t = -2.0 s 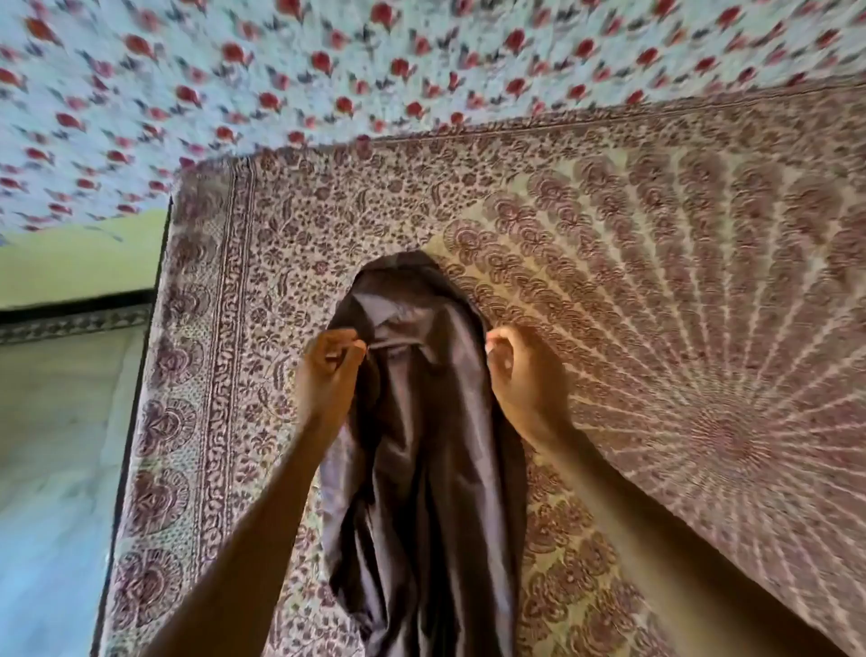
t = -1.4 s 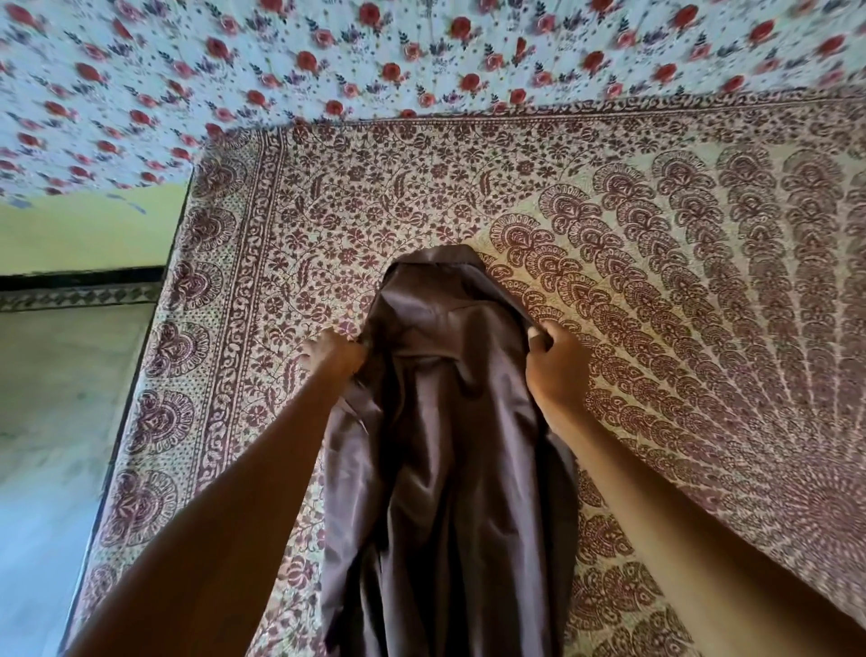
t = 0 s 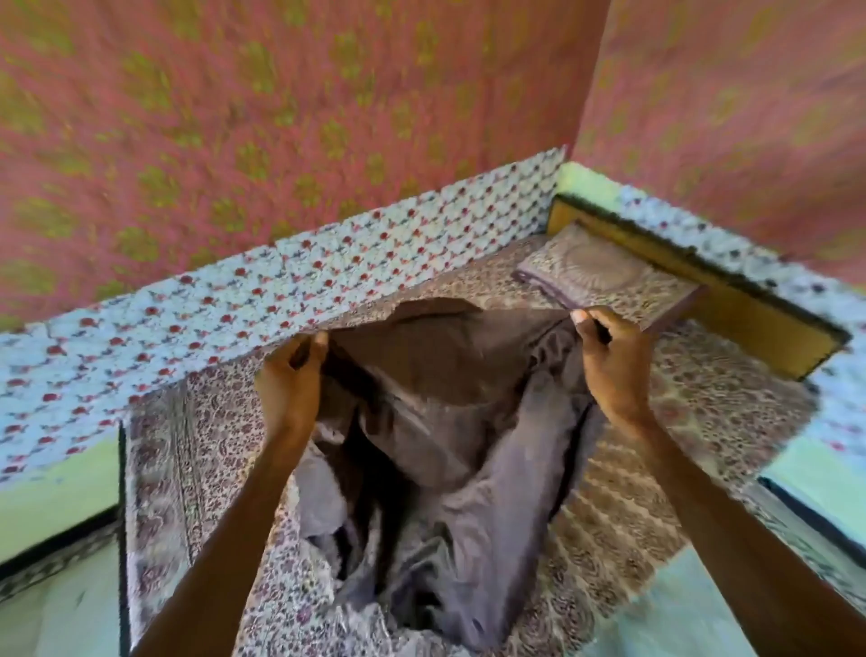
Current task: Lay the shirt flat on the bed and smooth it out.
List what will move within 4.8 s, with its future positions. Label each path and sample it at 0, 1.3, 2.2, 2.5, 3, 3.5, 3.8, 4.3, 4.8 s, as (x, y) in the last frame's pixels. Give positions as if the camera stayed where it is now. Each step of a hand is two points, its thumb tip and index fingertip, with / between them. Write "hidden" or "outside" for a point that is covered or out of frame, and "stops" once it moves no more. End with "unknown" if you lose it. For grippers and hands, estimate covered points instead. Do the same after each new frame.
dark brown long-sleeved shirt: (447, 474) (706, 485) (491, 420) (490, 439) (482, 428) (493, 429) (496, 440) (501, 437) (505, 434)
left hand: (322, 333)/(324, 345) (501, 316)/(524, 311) (411, 363)/(410, 360) (417, 376)/(410, 381) (443, 361)/(434, 358) (478, 365)/(473, 356) (514, 385)/(497, 365) (514, 371)/(497, 359) (513, 367)/(499, 351)
right hand: (581, 303)/(572, 321) (763, 290)/(757, 278) (524, 344)/(517, 338) (508, 362)/(509, 358) (466, 349)/(471, 348) (515, 367)/(519, 353) (549, 369)/(551, 368) (561, 369)/(562, 359) (567, 355)/(567, 352)

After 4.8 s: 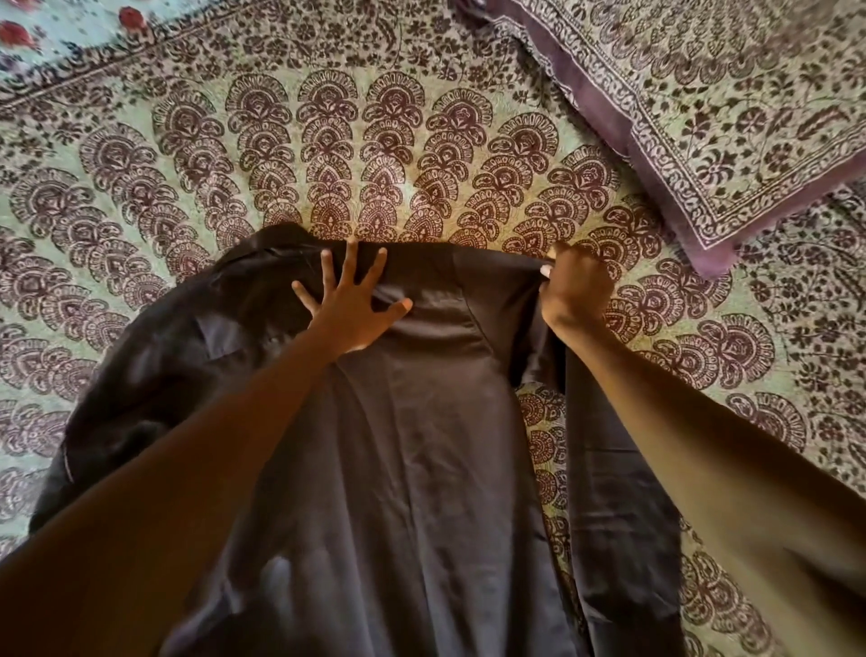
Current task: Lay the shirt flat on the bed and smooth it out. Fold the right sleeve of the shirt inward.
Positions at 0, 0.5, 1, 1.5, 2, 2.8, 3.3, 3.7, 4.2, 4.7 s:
dark brown long-sleeved shirt: (372, 481) (358, 465) (305, 484) (303, 481) (286, 517) outside outside outside outside outside
left hand: (413, 302)/(385, 248) (264, 277)/(234, 255) (166, 331)/(143, 363) (73, 334)/(64, 337) (26, 413)/(1, 398) outside outside outside outside outside
right hand: (556, 268)/(558, 257) (376, 302)/(372, 272) (192, 339)/(202, 289) (173, 334)/(203, 284) (191, 359)/(205, 317) outside outside outside outside outside

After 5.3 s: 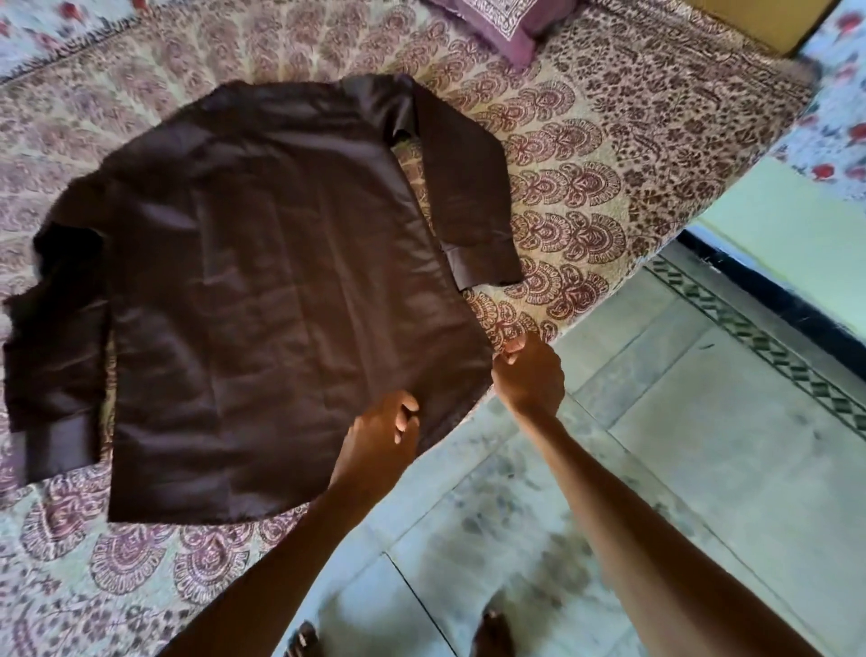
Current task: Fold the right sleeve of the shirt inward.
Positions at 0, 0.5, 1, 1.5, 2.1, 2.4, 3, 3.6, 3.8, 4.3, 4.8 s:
dark brown long-sleeved shirt: (271, 298) (266, 284) (265, 224) (303, 190) (330, 168) (291, 210) (258, 239) (303, 200) (281, 227) (281, 227) (273, 257)
left hand: (412, 421)/(415, 411) (412, 263)/(416, 249) (438, 170)/(438, 146) (514, 102)/(505, 87) (565, 98)/(549, 70) (458, 75)/(456, 57) (378, 106)/(361, 94) (476, 98)/(453, 81) (463, 90)/(453, 79) (205, 156)/(212, 153) (64, 199)/(47, 196)
right hand: (510, 352)/(510, 349) (487, 220)/(522, 214) (591, 111)/(584, 126) (643, 94)/(629, 96) (668, 74)/(694, 82) (543, 60)/(539, 39) (495, 93)/(508, 66) (580, 76)/(600, 57) (540, 57)/(541, 51) (277, 128)/(278, 130) (159, 174)/(176, 158)

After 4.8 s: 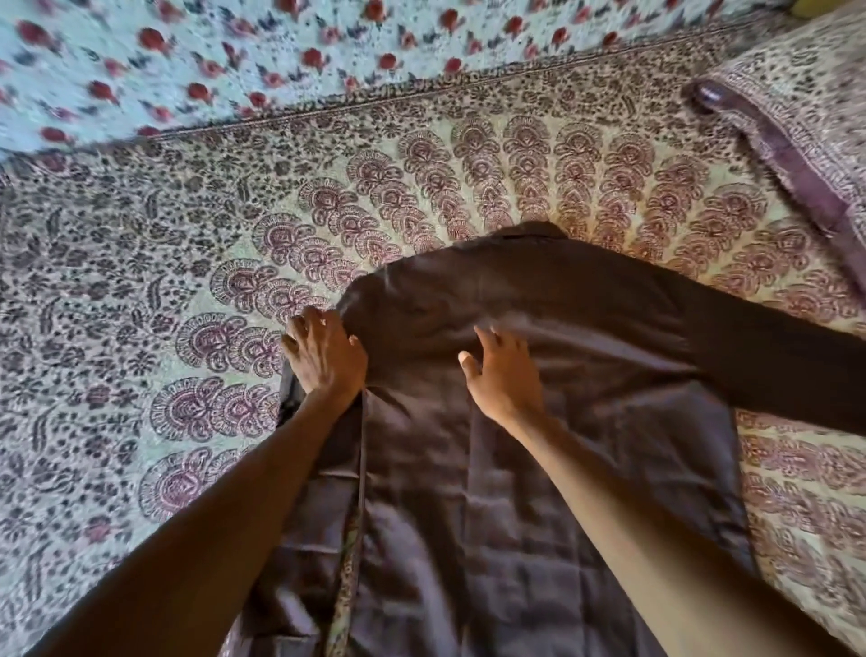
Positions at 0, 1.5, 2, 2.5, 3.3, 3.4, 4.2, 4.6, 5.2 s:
dark brown long-sleeved shirt: (534, 474) (524, 426) (524, 424) (536, 423) (517, 419) (522, 426) (434, 473) (343, 474) (354, 451)
left hand: (352, 338)/(333, 322) (499, 226)/(492, 216) (494, 228)/(478, 230) (387, 295)/(363, 301) (222, 274)/(239, 283) (227, 294)/(245, 308) (140, 411)/(167, 419) (41, 402)/(44, 369) outside/(8, 377)
right hand: (464, 353)/(479, 326) (571, 257)/(594, 244) (551, 252)/(581, 231) (496, 266)/(508, 247) (374, 311)/(411, 278) (374, 315)/(413, 279) (196, 420)/(185, 427) (167, 441)/(166, 441) (144, 400)/(152, 402)

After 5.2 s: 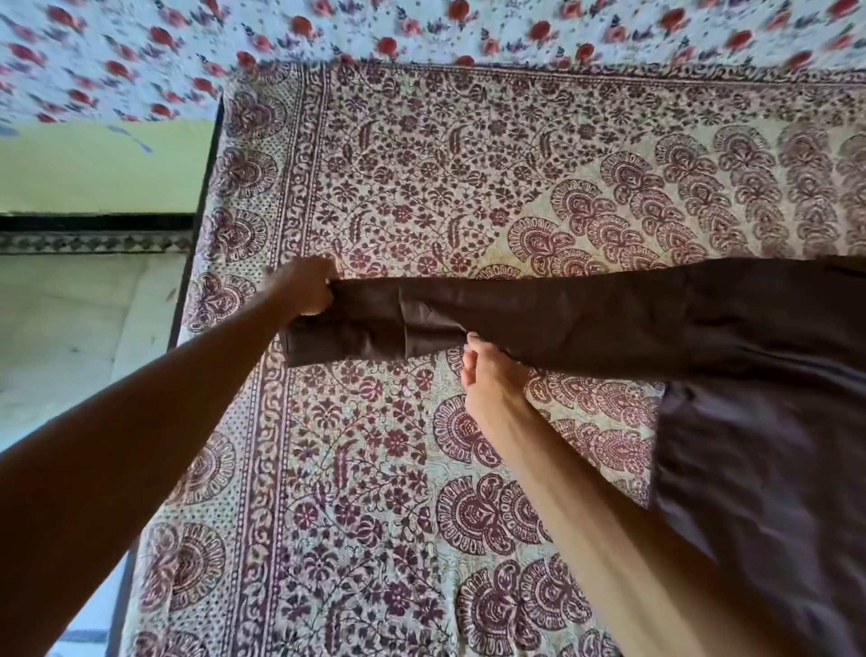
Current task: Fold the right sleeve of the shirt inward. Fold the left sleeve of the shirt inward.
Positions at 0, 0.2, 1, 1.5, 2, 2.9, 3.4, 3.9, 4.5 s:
dark brown long-sleeved shirt: (778, 474) (785, 473) outside (847, 483) (810, 447) outside outside outside outside
left hand: (326, 293)/(332, 278) (341, 291)/(339, 253) (422, 296)/(398, 263) (613, 322)/(600, 283) (499, 315)/(477, 285) (556, 373)/(555, 376) (692, 385)/(681, 395) (862, 453)/(853, 457) (817, 486)/(836, 497)
right hand: (460, 338)/(464, 343) (448, 372)/(449, 385) (631, 307)/(639, 284) (661, 307)/(678, 279) (551, 311)/(576, 283) (676, 337)/(664, 324) (689, 278)/(691, 268) outside outside

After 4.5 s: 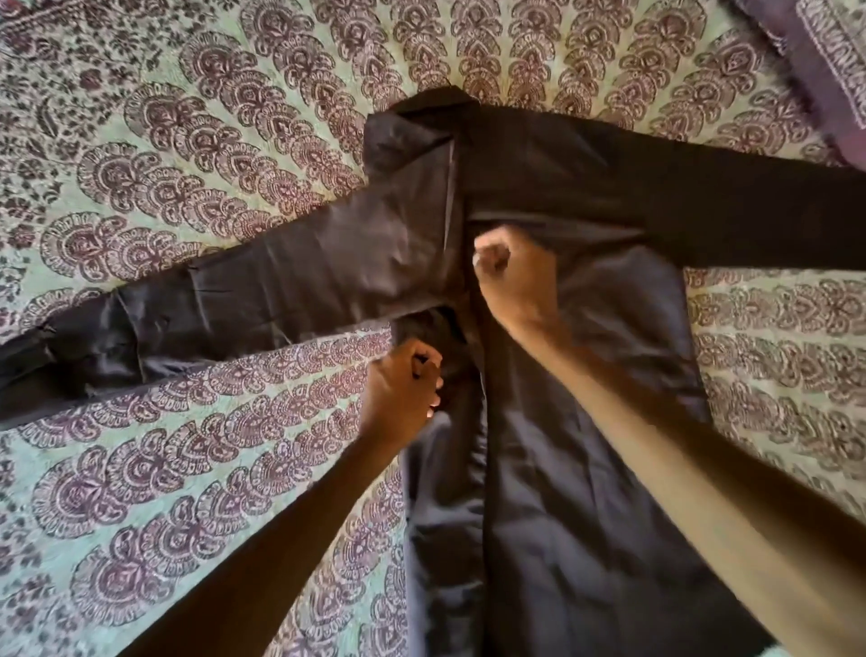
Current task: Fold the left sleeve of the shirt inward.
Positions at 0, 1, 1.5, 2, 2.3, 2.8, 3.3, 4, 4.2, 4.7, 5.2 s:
dark brown long-sleeved shirt: (555, 373) (562, 433) (564, 430) (565, 408) (565, 408) (564, 346) (558, 392) (548, 365) (545, 366) (540, 370) (537, 378)
left hand: (428, 359)/(440, 363) outside outside (408, 594)/(409, 582) (323, 411)/(333, 406) (183, 319)/(159, 271) (314, 551)/(302, 545) (467, 622)/(467, 617) (459, 654)/(444, 631) outside (420, 271)/(421, 289)
right hand: (486, 255)/(478, 247) outside outside (508, 592)/(512, 575) (402, 421)/(399, 437) (337, 313)/(333, 325) (499, 329)/(501, 325) (512, 621)/(520, 608) (533, 632)/(550, 628) (531, 606)/(559, 583) (517, 287)/(525, 275)

